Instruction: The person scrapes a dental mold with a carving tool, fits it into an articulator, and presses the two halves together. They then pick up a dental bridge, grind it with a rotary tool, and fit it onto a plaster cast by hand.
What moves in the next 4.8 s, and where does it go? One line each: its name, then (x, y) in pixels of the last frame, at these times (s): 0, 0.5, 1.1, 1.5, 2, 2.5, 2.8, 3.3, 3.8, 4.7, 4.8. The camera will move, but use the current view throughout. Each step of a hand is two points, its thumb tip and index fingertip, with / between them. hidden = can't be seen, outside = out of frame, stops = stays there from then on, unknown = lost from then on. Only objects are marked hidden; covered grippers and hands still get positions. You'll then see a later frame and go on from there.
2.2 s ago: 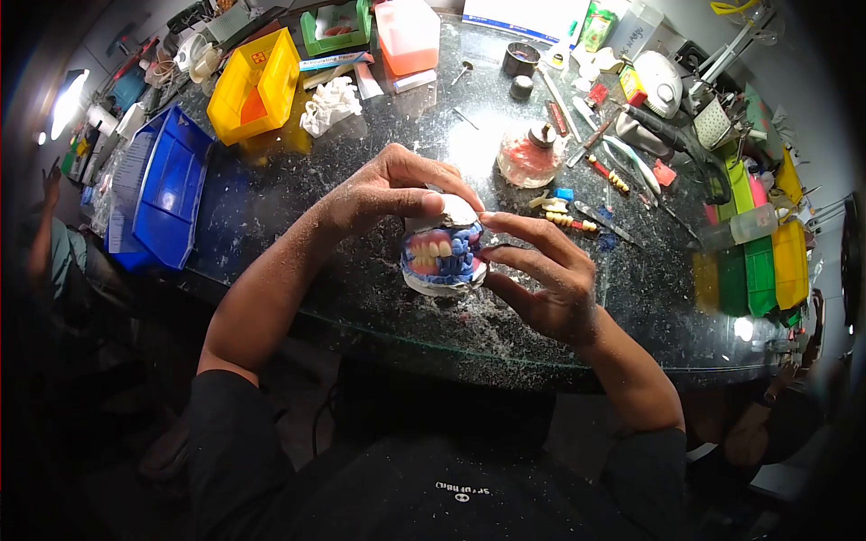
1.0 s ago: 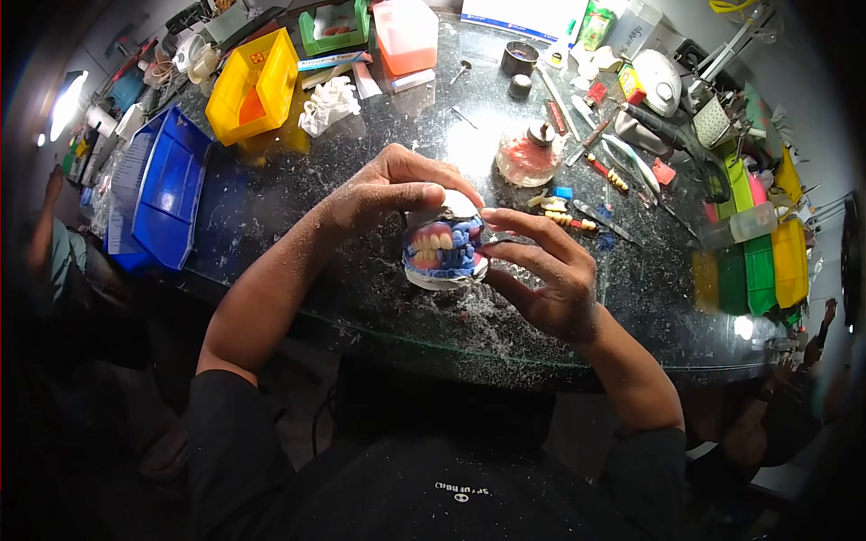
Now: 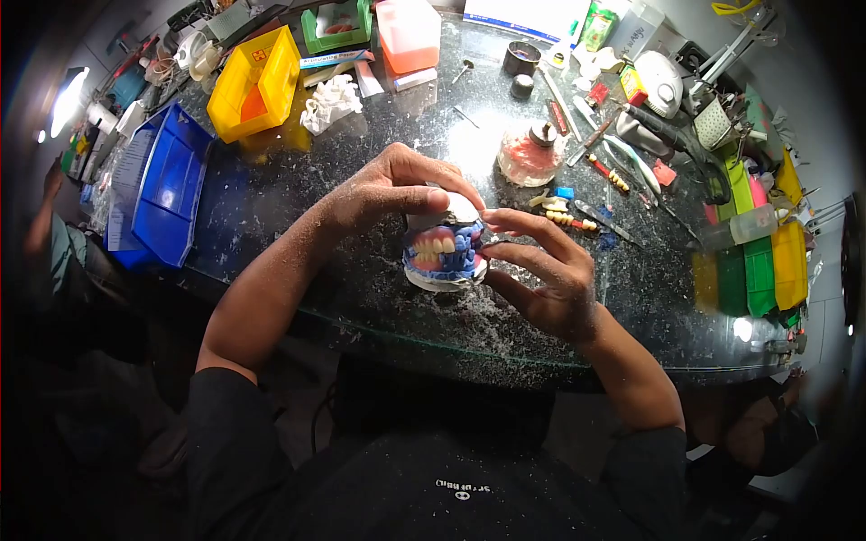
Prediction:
metal articulator with blue and pink denture models: (445, 245) (444, 213) (429, 155) (423, 147) stops
left hand: (448, 205)/(476, 208) (404, 110)/(456, 138) (373, 101)/(394, 96) (353, 76)/(378, 86) (337, 74)/(382, 75) (349, 82)/(372, 78) (342, 74)/(369, 70) (341, 86)/(365, 75) (350, 93)/(363, 70) (335, 88)/(355, 72) (341, 88)/(360, 71)
right hand: (485, 277)/(490, 251) (492, 263)/(496, 235) (572, 206)/(558, 192) (630, 175)/(624, 167) (637, 173)/(635, 175) (626, 177)/(624, 173) (632, 170)/(628, 168) (570, 210)/(567, 196) (599, 184)/(602, 179) (590, 190)/(599, 181) (592, 190)/(600, 179)

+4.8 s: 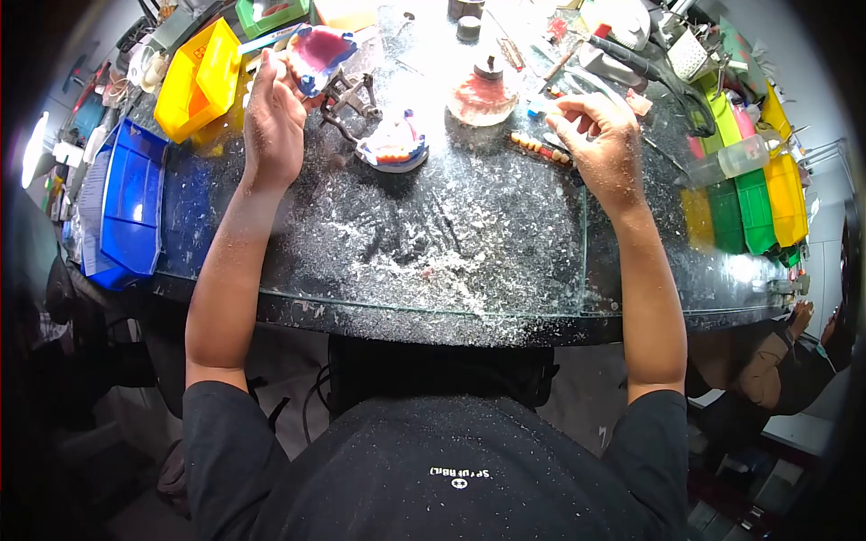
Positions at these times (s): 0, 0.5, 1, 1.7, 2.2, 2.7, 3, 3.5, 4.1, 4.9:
metal articulator with blue and pink denture models: (356, 103) (357, 99) (357, 100) (356, 100) (355, 100) (355, 100) (355, 101) (374, 208) (344, 138) (313, 74)
left hand: (265, 61)/(286, 41) (267, 55)/(293, 38) (264, 56)/(297, 37) (271, 57)/(290, 40) (262, 60)/(279, 53) (264, 62)/(301, 43) (269, 59)/(311, 39) (367, 89)/(410, 120) (278, 66)/(336, 62) (234, 59)/(269, 45)
right hand: (554, 121)/(562, 108) (556, 117)/(572, 118) (563, 131)/(581, 132) (564, 109)/(574, 106) (580, 103)/(580, 104) (579, 101)/(584, 105) (587, 99)/(589, 101) (603, 102)/(605, 101) (608, 99)/(605, 100) (582, 125)/(595, 136)

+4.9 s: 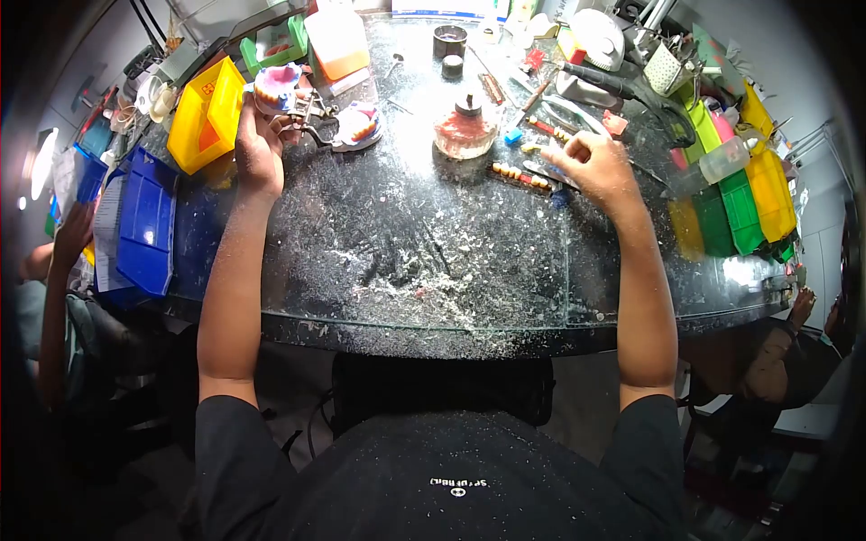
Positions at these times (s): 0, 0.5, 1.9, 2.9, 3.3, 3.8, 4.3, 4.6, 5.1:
black rotary handpiece: (598, 78) (598, 78) (642, 161) (654, 135) (638, 179) (691, 187) (675, 179) (620, 163) (625, 160)
small yellowish dental bridge piece: (532, 149) (491, 189) stops
thin metal bur: (401, 107) (401, 107) hidden hidden hidden (651, 180) (637, 134) (634, 112) (620, 107)
left hand: (243, 100)/(273, 88) (225, 101)/(242, 85) (531, 81)/(545, 114) (401, 76)/(398, 76) (498, 182)/(513, 172) (639, 164)/(638, 164) (619, 117)/(618, 109) (617, 79)/(606, 63) (624, 87)/(615, 68)
right hand: (557, 151)/(571, 159) (512, 179)/(526, 181) (623, 182)/(629, 171) (641, 143)/(641, 136) (610, 177)/(619, 158) (632, 187)/(629, 182) (621, 178)/(625, 182) (587, 180)/(605, 185) (593, 175)/(610, 182)

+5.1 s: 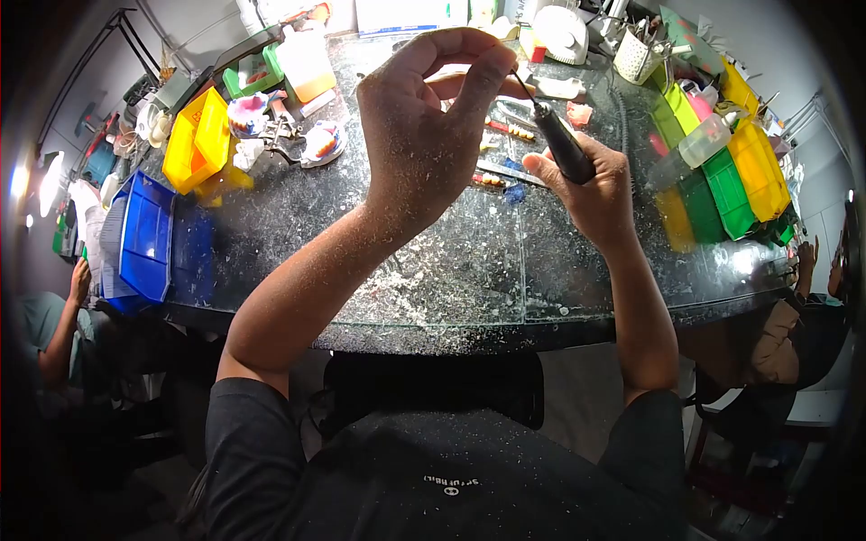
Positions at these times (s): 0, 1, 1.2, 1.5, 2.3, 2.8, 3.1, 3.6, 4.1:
black rotary handpiece: (563, 143) (570, 143) (572, 142) (575, 141) (575, 134) (544, 51) (547, 70) (567, 77) (567, 77)
thin metal bur: (522, 85) (533, 85) (532, 79) (536, 80) hidden hidden hidden (388, 169) (388, 169)
left hand: (504, 62)/(499, 47) (520, 60)/(516, 53) (522, 54)/(519, 47) (528, 57)/(526, 51) (607, 181)/(582, 147) (385, 147)/(339, 88) (392, 167)/(351, 95) (406, 137)/(382, 73) (360, 158)/(372, 141)
right hand: (529, 163)/(551, 168) (540, 159)/(556, 157) (542, 158)/(557, 154) (544, 155)/(558, 152) (540, 164)/(556, 123) (538, 62)/(544, 44) (550, 78)/(550, 63) (583, 159)/(582, 152) (498, 170)/(498, 156)

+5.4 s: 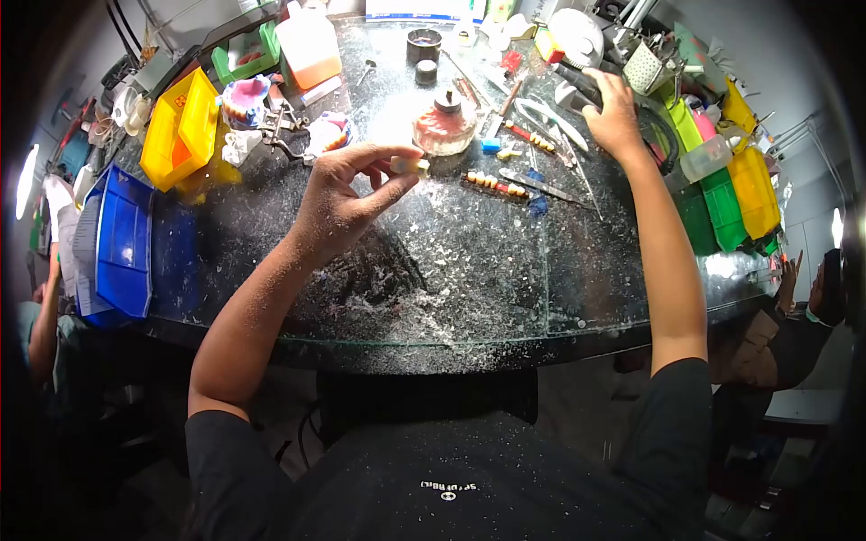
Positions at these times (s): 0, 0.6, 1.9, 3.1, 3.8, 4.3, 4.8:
small yellowish dental bridge piece: (409, 166) (403, 164) (432, 177) (433, 178) (429, 174) (428, 174) (407, 189)
small ivory dental bridge piece: (509, 154) hidden (481, 169) (508, 148) (480, 167) (481, 169) (533, 156)
left hand: (411, 185)/(416, 159) (398, 179)/(406, 160) (430, 196)/(433, 168) (431, 195)/(431, 167) (427, 190)/(429, 165) (425, 192)/(425, 168) (323, 165)/(316, 170)
right hand: (592, 104)/(588, 72) (479, 161)/(468, 141) (483, 179)/(482, 161) (504, 151)/(507, 143) (482, 186)/(472, 162) (483, 186)/(475, 162) (537, 158)/(537, 153)

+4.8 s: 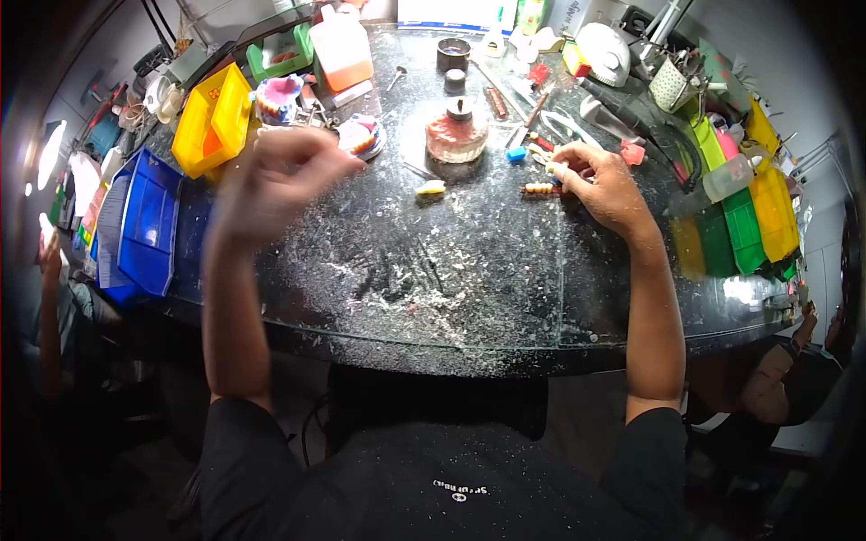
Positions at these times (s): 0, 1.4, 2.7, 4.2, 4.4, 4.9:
small ivory dental bridge piece: (555, 168) (538, 153) (540, 151) (501, 163) (494, 168) (493, 179)
pink upper-jaw plaster cast: hidden hidden (197, 86) (435, 186) (435, 182) (428, 176)
left hand: (350, 163)/(343, 167) (314, 232)/(329, 211) (185, 86)/(187, 72) (398, 166)/(450, 171) (398, 166)/(448, 171) (392, 163)/(439, 161)
right hand: (558, 170)/(559, 165) (544, 163)/(544, 149) (549, 165)/(547, 149) (505, 183)/(506, 163) (503, 181)/(503, 163) (502, 188)/(503, 175)

